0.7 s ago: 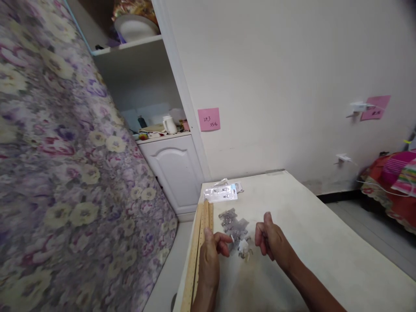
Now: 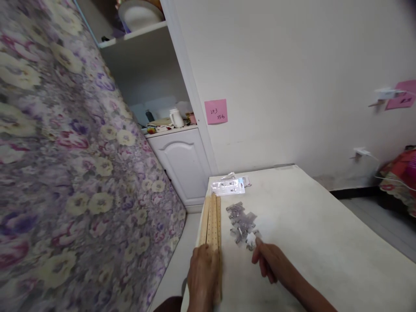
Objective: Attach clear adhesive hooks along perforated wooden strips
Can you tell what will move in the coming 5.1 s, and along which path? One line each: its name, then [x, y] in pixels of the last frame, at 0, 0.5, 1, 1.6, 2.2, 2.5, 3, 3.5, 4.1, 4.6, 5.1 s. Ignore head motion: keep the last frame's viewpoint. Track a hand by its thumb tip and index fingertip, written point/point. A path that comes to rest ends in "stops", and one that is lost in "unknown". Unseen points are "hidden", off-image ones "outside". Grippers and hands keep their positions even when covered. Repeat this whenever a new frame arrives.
perforated wooden strip: [214, 237] [213, 241] [250, 249] [284, 289] [307, 286] [304, 281] [292, 273] [298, 288] stops
clear adhesive hook with white backing: hidden hidden hidden hidden hidden hidden hidden hidden [261, 245] [263, 250] [250, 271]
left hand: [216, 249]/[213, 248] [220, 258]/[214, 260] [257, 284]/[249, 277] [257, 291]/[256, 282] [243, 281]/[235, 258] [244, 280]/[237, 258] [243, 282]/[235, 258] [241, 281]/[234, 259] [240, 281]/[234, 259] [239, 282]/[237, 262] [252, 278]/[250, 268]
right hand: [257, 238]/[255, 264] [247, 276]/[249, 283] [250, 266]/[252, 242] outside/[287, 285] [338, 310]/[313, 285] [339, 309]/[313, 284] [333, 308]/[314, 292] [273, 249]/[271, 247] [264, 247]/[263, 245] [263, 251]/[268, 255] [253, 262]/[260, 271]

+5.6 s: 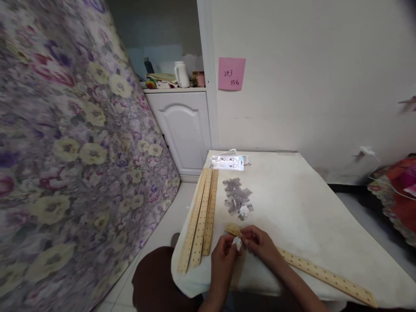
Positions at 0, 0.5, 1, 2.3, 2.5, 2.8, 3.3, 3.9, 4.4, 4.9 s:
clear adhesive hook with white backing: [237, 243] [235, 240] [233, 241] [237, 228] [234, 227] stops
left hand: [239, 243]/[237, 242] [238, 240]/[235, 240] [234, 239]/[231, 237] [231, 243]/[231, 236] [230, 239]/[231, 232] [230, 235]/[232, 237] stops
right hand: [243, 240]/[243, 235] [241, 243]/[241, 243] [261, 248]/[259, 237] [241, 224]/[235, 224] [237, 222]/[231, 222] [236, 221]/[230, 221] [237, 222]/[231, 220] [234, 226]/[231, 221] [234, 226]/[230, 220] [243, 224]/[240, 218]

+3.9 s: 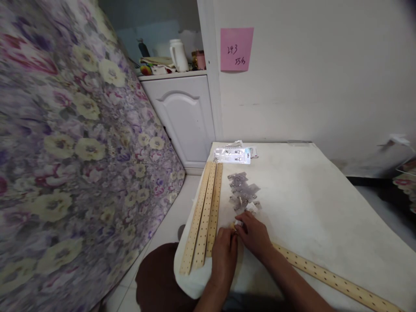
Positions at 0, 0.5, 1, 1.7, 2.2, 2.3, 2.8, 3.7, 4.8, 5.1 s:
perforated wooden strip: [304, 264] [304, 264] [304, 264] [306, 266] [282, 260] [278, 260] [271, 263] stops
clear adhesive hook with white backing: [238, 224] [238, 223] [238, 226] [239, 225] [232, 214] stops
clear adhesive hook with white backing: hidden hidden hidden hidden hidden hidden hidden [254, 212] [242, 230] [242, 231]
right hand: [239, 226]/[236, 220] [239, 226]/[235, 219] [250, 225]/[246, 218] [304, 270]/[300, 263] [287, 270]/[288, 267] [284, 270]/[285, 267] [275, 276]/[278, 272] [258, 214]/[258, 215] [246, 232]/[248, 229] [246, 235]/[247, 230]

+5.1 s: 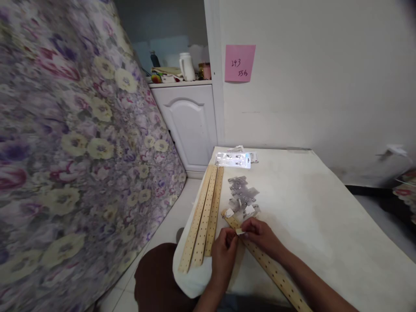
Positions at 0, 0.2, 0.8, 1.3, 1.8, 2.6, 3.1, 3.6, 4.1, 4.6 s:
right hand: [244, 235]/[245, 231] [244, 234]/[245, 232] [242, 231]/[246, 232] [241, 235]/[242, 236] [240, 234]/[241, 233] [245, 224]/[245, 226] [244, 226]/[242, 226] stops

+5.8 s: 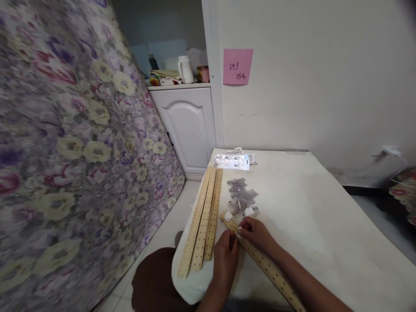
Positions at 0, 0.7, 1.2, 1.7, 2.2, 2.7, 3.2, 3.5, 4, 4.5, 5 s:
clear adhesive hook with white backing: hidden hidden hidden hidden hidden hidden [257, 218] [257, 217] [276, 237] [259, 253] [256, 247]
left hand: [237, 238]/[238, 239] [236, 239]/[236, 242] [236, 239]/[237, 240] [236, 239]/[237, 239] [236, 240]/[237, 237] [237, 239]/[237, 236] [238, 239]/[237, 234] [238, 239]/[236, 234] [237, 243]/[235, 235] [251, 270]/[250, 261] [251, 260]/[252, 258]
right hand: [241, 231]/[242, 230] [245, 228]/[243, 229] [242, 230]/[242, 228] [241, 232]/[242, 229] [241, 231]/[242, 229] [247, 228]/[245, 229] [263, 219]/[259, 215] [261, 218]/[258, 216] [278, 234]/[278, 236] [261, 249]/[259, 246] [258, 244]/[257, 245]

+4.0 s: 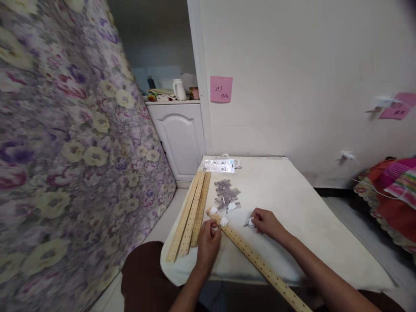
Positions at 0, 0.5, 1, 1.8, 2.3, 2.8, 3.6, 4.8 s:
clear adhesive hook with white backing: [250, 222] [236, 235] [235, 232] [236, 233] stops
left hand: [218, 229]/[217, 224] [229, 250]/[229, 243] [230, 243]/[231, 242] [231, 243]/[233, 242] [231, 243]/[233, 242] [231, 242]/[233, 243] [231, 243]/[233, 243] [227, 243]/[229, 238]
right hand: [253, 220]/[253, 222] [237, 232]/[237, 231] [236, 229]/[236, 231] [239, 232]/[237, 232] [240, 232]/[238, 232] [238, 234]/[237, 233] [237, 234]/[236, 231] [234, 206]/[234, 206]

